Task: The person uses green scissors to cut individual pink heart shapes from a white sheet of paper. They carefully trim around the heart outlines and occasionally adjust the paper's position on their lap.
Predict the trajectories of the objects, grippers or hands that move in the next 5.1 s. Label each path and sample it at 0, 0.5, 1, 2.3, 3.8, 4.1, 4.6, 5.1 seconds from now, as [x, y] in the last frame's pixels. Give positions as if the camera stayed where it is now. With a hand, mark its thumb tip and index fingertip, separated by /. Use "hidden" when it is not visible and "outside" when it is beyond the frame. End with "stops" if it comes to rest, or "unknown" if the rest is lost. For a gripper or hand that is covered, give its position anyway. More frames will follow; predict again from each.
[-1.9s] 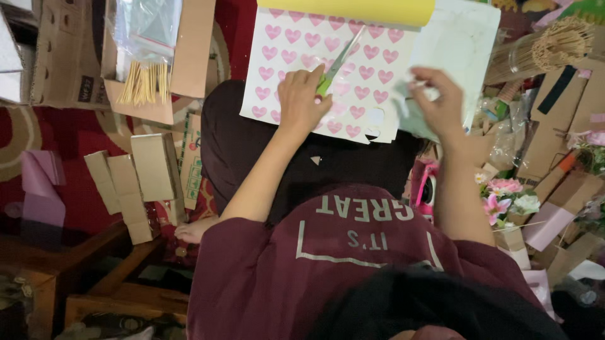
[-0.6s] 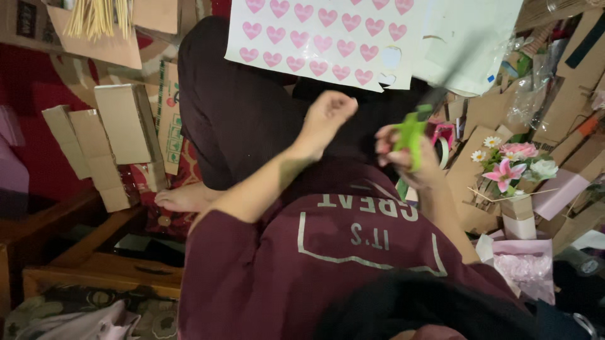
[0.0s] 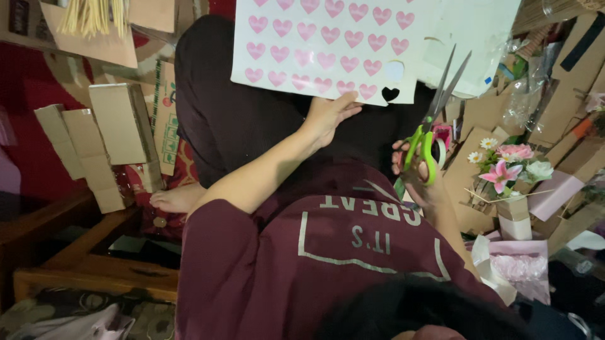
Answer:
green-handled scissors: [429, 121] [449, 117] [441, 98] [410, 116] [406, 89] stops
white sheet printed with pink hearts: [326, 45] [334, 58] [331, 60] [342, 20] [335, 31] [338, 32] [335, 37] [335, 39]
left hand: [357, 96]/[351, 86] [372, 108]/[366, 91] [373, 102]/[364, 85] [387, 69]/[378, 61] [403, 66]/[385, 47] [407, 63]/[393, 56] [406, 66]/[396, 63] [406, 66]/[397, 65]
right hand: [421, 163]/[403, 146] [425, 159]/[414, 137] [403, 124]/[407, 117] [406, 157]/[384, 140] [400, 136]/[374, 109] [404, 135]/[378, 102] [410, 133]/[383, 103] [405, 131]/[382, 108]

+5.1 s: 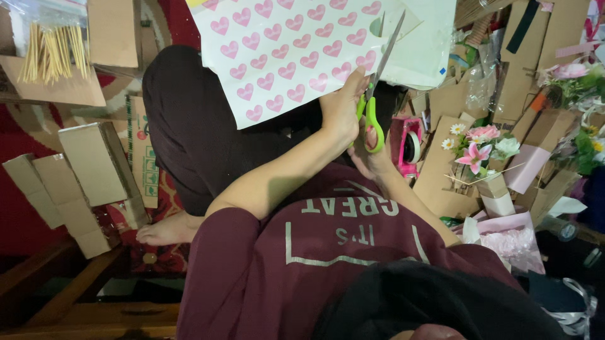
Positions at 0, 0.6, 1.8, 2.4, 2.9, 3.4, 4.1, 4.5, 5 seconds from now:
green-handled scissors: [371, 91] [370, 91] [365, 103] [361, 117] [356, 98] stops
white sheet printed with pink hearts: [298, 53] [298, 54] [291, 56] [285, 47] [286, 47] [288, 53] [286, 51] [277, 50] [281, 47]
left hand: [364, 68]/[357, 68] [365, 68]/[359, 73] [360, 81]/[346, 65] [350, 74]/[341, 56] [349, 80]/[337, 59] [351, 80]/[336, 62] [351, 81]/[339, 61] [345, 80]/[340, 60] [343, 82]/[336, 63]
right hand: [374, 127]/[350, 110] [373, 124]/[351, 112] [373, 144]/[350, 141] [373, 154]/[349, 153] [368, 141]/[342, 136] [365, 139]/[339, 134] [363, 140]/[345, 136] stops

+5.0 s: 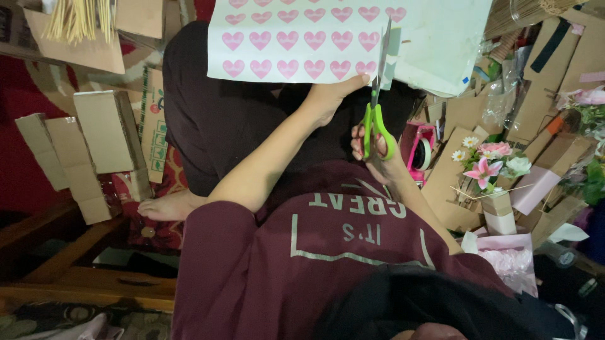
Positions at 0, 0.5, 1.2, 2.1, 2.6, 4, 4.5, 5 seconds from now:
green-handled scissors: [375, 96] [370, 100] [368, 101] [369, 108] [365, 111] [360, 107] [358, 112] [359, 117]
white sheet printed with pink hearts: [310, 36] [307, 31] [307, 32] [317, 33] [316, 37] [324, 45] [331, 54] [337, 56]
left hand: [368, 79]/[362, 59] [363, 85]/[355, 65] [356, 89]/[350, 72] [345, 91]/[342, 78] [334, 83]/[330, 65] [319, 85]/[321, 71] [316, 94]/[321, 74] [312, 102]/[320, 85]
right hand: [379, 138]/[360, 135] [374, 140]/[359, 137] [376, 145]/[363, 139] [386, 151]/[373, 148] [385, 153]/[376, 149] [389, 143]/[380, 142] [393, 143]/[382, 143] [393, 144]/[386, 147]

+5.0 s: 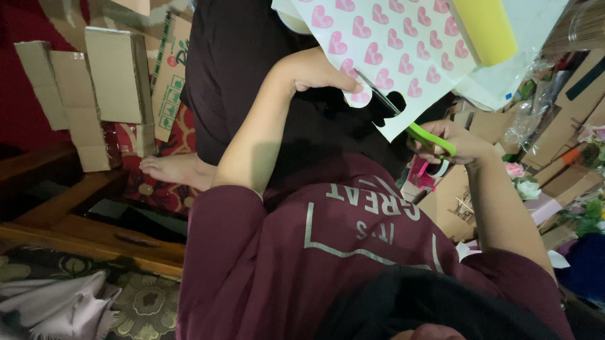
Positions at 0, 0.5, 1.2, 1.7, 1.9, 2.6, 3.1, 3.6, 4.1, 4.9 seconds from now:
green-handled scissors: [401, 115] [403, 112] [404, 116] [408, 125] [429, 92] [415, 120] [404, 95] [401, 93] [400, 93] [395, 95]
white sheet printed with pink hearts: [397, 45] [407, 44] [414, 36] [404, 24] [358, 18] [347, 29] stops
left hand: [358, 91]/[368, 73] [361, 72]/[369, 57] [361, 39]/[358, 34] [348, 38]/[342, 29] [363, 60]/[349, 44] [374, 67]/[367, 53] [374, 72]/[363, 44] [375, 72]/[365, 48] [375, 72]/[366, 50] [373, 71]/[366, 56]
right hand: [433, 152]/[420, 152] [437, 149]/[422, 147] [432, 164]/[394, 145] [424, 163]/[392, 147] [437, 115]/[404, 121] [441, 163]/[404, 147] [430, 138]/[398, 117] [422, 137]/[394, 116] [420, 136]/[402, 121] [416, 139]/[398, 128]

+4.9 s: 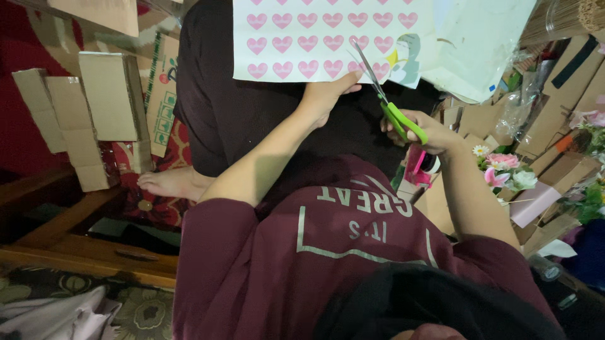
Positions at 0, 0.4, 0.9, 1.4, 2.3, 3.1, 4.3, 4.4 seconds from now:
green-handled scissors: [382, 96] [382, 99] [390, 101] [389, 102] [395, 100] [395, 100] [405, 100] [404, 100]
white sheet printed with pink hearts: [329, 36] [331, 35] [340, 37] [342, 36] [348, 33] [352, 35] stops
left hand: [359, 74]/[351, 60] [366, 74]/[349, 62] [376, 78]/[369, 64] [377, 79]/[369, 67] [390, 68]/[379, 60] [399, 71]/[385, 66] [407, 77]/[415, 81] [407, 80]/[415, 85]

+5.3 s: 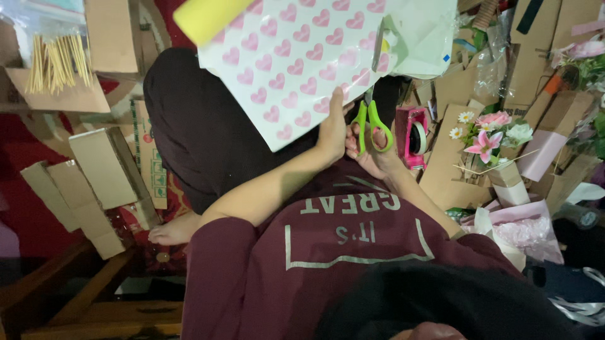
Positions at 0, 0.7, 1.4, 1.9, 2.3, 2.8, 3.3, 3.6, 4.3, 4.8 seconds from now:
green-handled scissors: [369, 96] [372, 94] [369, 94] [370, 91] [367, 86] [436, 68] outside outside stops
white sheet printed with pink hearts: [293, 59] [294, 58] [288, 60] [287, 61] [284, 50] [257, 18] [252, 13] [269, 13] outside outside
cut-out pink heart: hidden hidden hidden hidden hidden [369, 52] [369, 52] [391, 45] [376, 56] [415, 33]
left hand: [343, 94]/[350, 102] [342, 87]/[343, 83] [344, 100]/[353, 112] [348, 96]/[363, 123] [342, 89]/[354, 106] [276, 45]/[294, 45] [286, 52]/[285, 68] [288, 58]/[293, 62] [259, 27]/[277, 33] [261, 39]/[268, 32]
right hand: [381, 129]/[354, 130] [384, 127]/[362, 129] [384, 128]/[355, 127] [380, 122]/[357, 122] [382, 118]/[353, 119] [412, 101]/[415, 104] [420, 28]/[437, 26] [378, 54]/[382, 39] [362, 62]/[368, 57] [406, 36]/[408, 22]

